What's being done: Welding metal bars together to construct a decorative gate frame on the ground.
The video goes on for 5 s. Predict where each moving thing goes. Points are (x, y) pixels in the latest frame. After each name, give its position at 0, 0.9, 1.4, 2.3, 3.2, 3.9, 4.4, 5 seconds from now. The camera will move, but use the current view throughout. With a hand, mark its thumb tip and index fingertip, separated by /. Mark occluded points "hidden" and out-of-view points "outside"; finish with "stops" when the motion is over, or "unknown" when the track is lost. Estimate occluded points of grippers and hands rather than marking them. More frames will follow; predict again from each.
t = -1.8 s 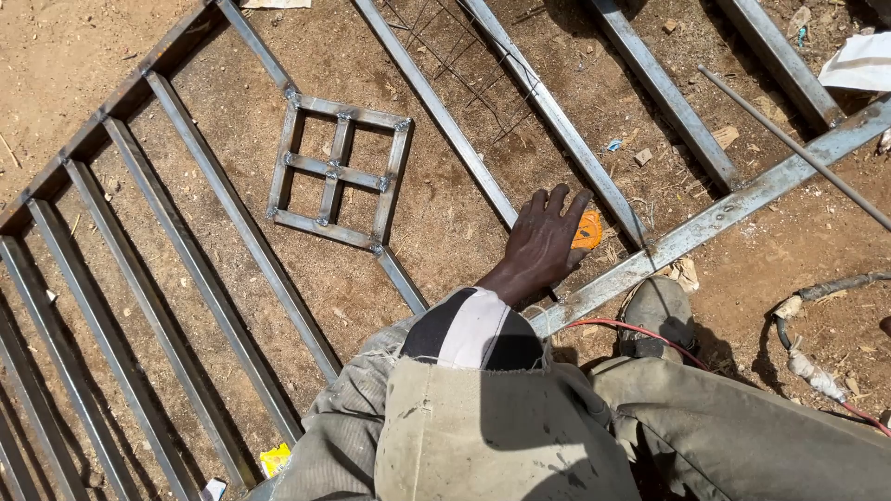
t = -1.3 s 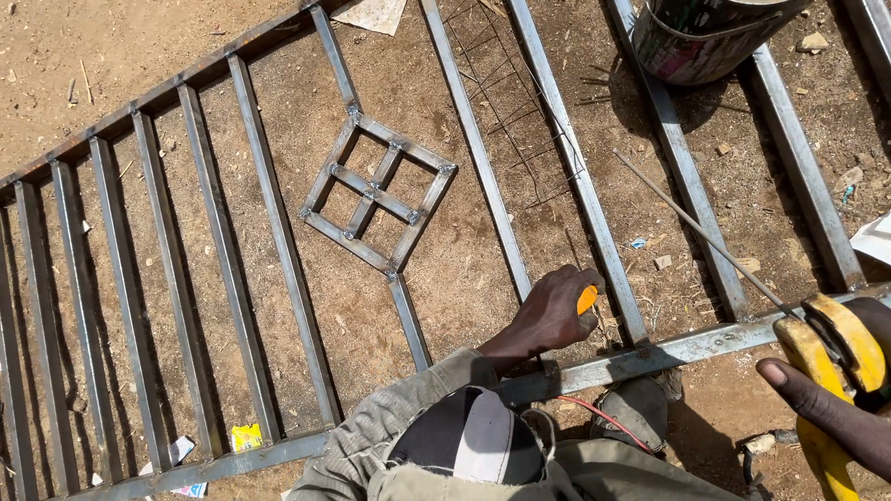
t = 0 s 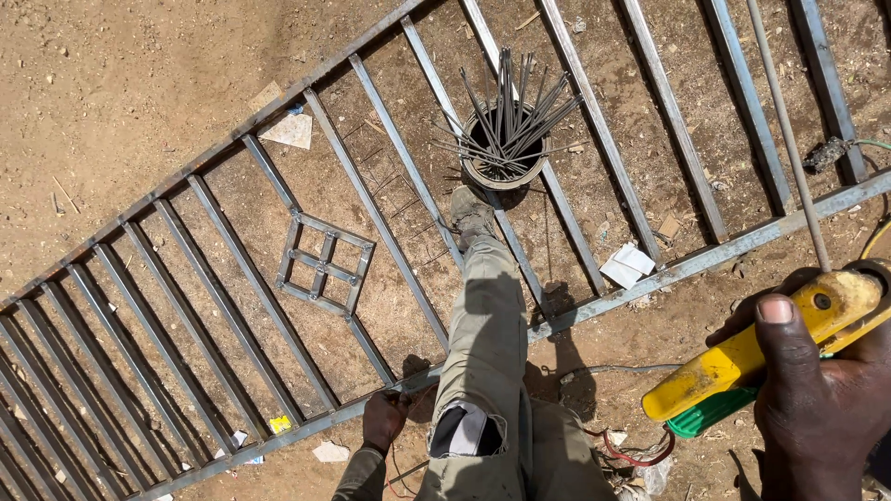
orange tape measure: (430, 299) (464, 177) (477, 179) (474, 180) (476, 176) stops
yellow electrode holder with welding rod: (773, 341) outside outside outside (551, 7) outside stops
left hand: (406, 395)/(406, 400) (478, 167)/(460, 170) (488, 183)/(478, 173) (486, 185)/(481, 172) (493, 158)/(471, 162) stops
right hand: (769, 295)/(800, 296) outside outside (563, 13)/outside (555, 23)/outside (556, 18)/outside (559, 18)/outside (566, 14)/outside

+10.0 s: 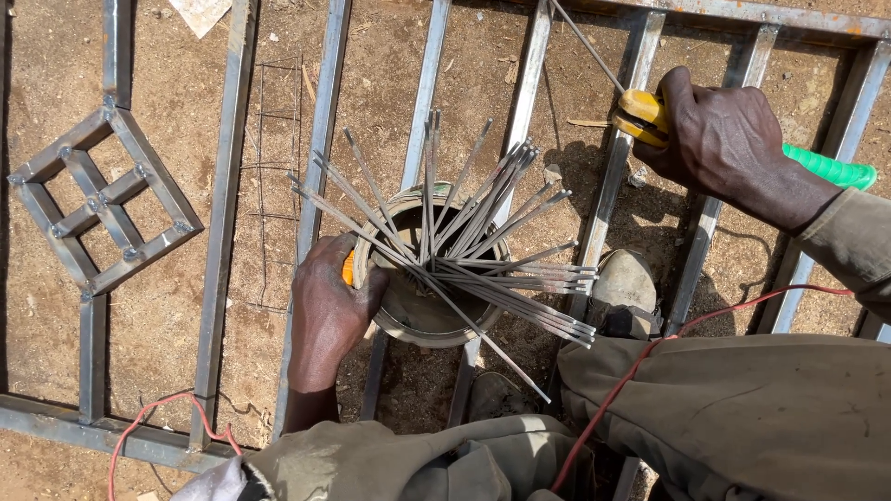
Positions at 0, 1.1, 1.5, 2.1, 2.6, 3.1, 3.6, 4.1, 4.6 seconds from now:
orange tape measure: (348, 269) (349, 268) (351, 270) (342, 148) (458, 128) (476, 150) stops
yellow electrode holder with welding rod: (645, 118) (647, 118) (650, 120) (645, 121) (654, 123) (659, 113) (677, 102) (729, 80) (722, 122)
piece of wire mesh: (277, 186) (277, 186) (277, 186) (277, 186) (277, 186) (277, 186) (277, 155) (380, 0) (426, 25)
left hand: (378, 269)/(373, 243) (377, 269)/(372, 243) (377, 271)/(369, 243) (356, 176)/(367, 119) (458, 154)/(478, 103) (474, 159)/(489, 116) (286, 174)/(280, 152) outside outside
right hand: (637, 144)/(681, 99) (640, 144)/(683, 100) (642, 149)/(686, 103) (639, 149)/(684, 101) (648, 148)/(686, 103) (648, 143)/(679, 89) (658, 133)/(698, 71) (703, 117)/(756, 52) (702, 152)/(747, 95)

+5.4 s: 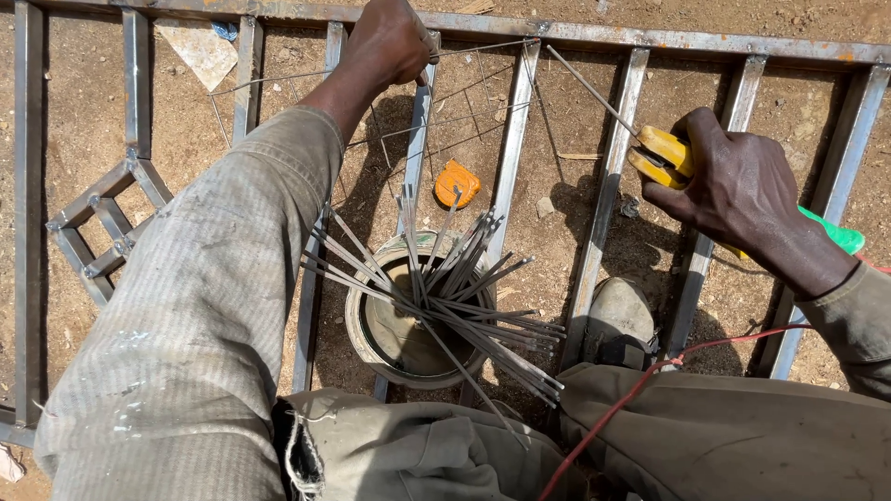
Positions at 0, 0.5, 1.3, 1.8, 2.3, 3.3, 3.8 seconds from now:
yellow electrode holder with welding rod: (664, 157) (644, 151) (644, 148) (639, 148) (635, 150) (632, 151) (628, 154)
left hand: (412, 50)/(424, 57) (413, 49)/(432, 58) (408, 53)/(425, 63) (398, 57)/(416, 61) (403, 55)/(406, 59) (406, 48)/(413, 64) (419, 45)/(421, 65)
right hand: (651, 187)/(685, 134) (630, 181)/(669, 131) (627, 168)/(670, 132) (621, 171)/(663, 134) (621, 173)/(662, 133) (616, 175)/(656, 135) (613, 179)/(653, 138)

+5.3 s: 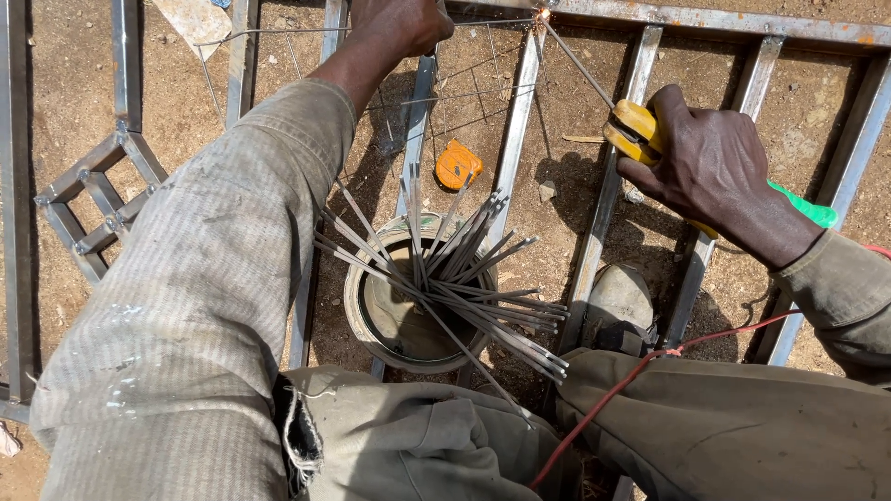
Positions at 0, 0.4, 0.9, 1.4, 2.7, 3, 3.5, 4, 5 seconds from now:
yellow electrode holder with welding rod: (636, 132) (631, 125) (725, 158) stops
piece of wire mesh: (383, 72) (378, 68) (401, 70) (391, 67) stops
left hand: (439, 22)/(432, 20) (440, 24)/(430, 41) (462, 28)/(457, 29) (470, 38)/(462, 39) (459, 47)/(459, 54) (460, 47)/(460, 51) (457, 47)/(456, 53) (457, 45)/(462, 45) (462, 43)/(458, 45)
right hand: (621, 159)/(665, 115) (615, 151)/(665, 110) (707, 180)/(767, 147) (706, 177)/(766, 148) (703, 178)/(767, 147) (698, 178)/(765, 143) (701, 183)/(765, 154) (703, 177)/(768, 150) (699, 180)/(763, 147)

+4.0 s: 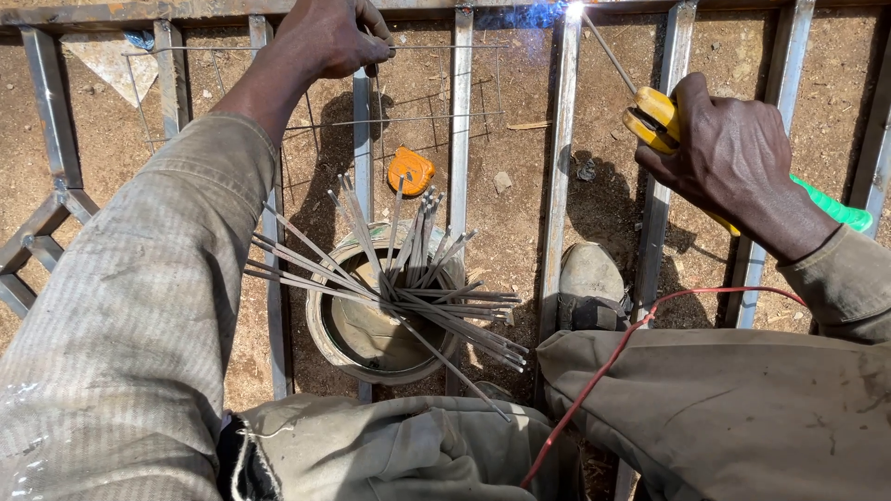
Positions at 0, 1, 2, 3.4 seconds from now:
yellow electrode holder with welding rod: (654, 121) (650, 123) (693, 134) outside
piece of wire mesh: (320, 88) (319, 85) (318, 83) outside
left hand: (382, 53)/(387, 53) (387, 50)/(384, 53) (387, 51)/(387, 42) outside
right hand: (639, 147)/(693, 111) (636, 150)/(688, 109) (670, 161)/(728, 122) outside

